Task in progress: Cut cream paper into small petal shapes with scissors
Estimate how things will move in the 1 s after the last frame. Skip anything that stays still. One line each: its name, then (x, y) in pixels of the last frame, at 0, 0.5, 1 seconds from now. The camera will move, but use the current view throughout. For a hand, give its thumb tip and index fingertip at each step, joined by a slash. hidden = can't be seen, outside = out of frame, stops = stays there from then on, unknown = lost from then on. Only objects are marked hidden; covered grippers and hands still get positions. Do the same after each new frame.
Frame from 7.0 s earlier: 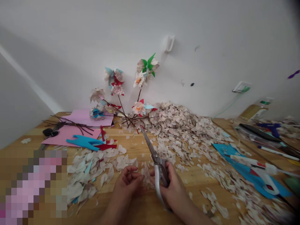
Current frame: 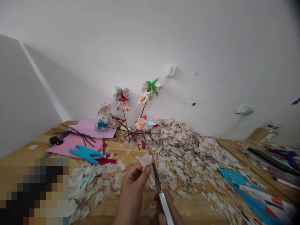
cream paper piece: (146, 161) (145, 160) (161, 185)
left hand: (153, 167)/(149, 170) (152, 166)/(148, 170) (157, 187)/(159, 190)

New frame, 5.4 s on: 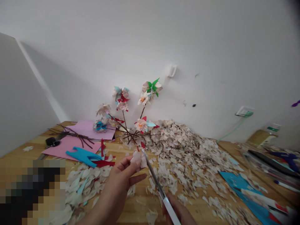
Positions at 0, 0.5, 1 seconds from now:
cream paper piece: (139, 159) (136, 157) (158, 204)
left hand: (140, 159)/(141, 158) (139, 157)/(139, 157) (159, 212)/(160, 193)

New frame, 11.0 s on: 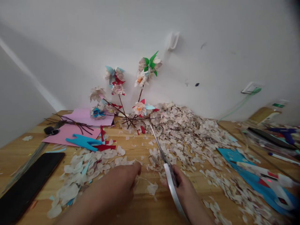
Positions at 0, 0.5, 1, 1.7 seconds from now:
white-handled scissors: (166, 162) (168, 160) stops
left hand: (131, 184)/(141, 180) (151, 191)/(153, 171) (156, 198)/(154, 177) (156, 200)/(157, 166)

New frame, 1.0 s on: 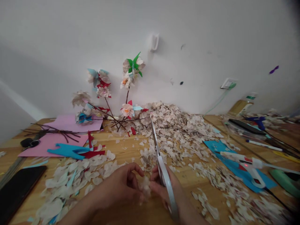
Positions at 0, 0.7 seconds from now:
left hand: (145, 200)/(143, 179) (145, 202)/(146, 166)

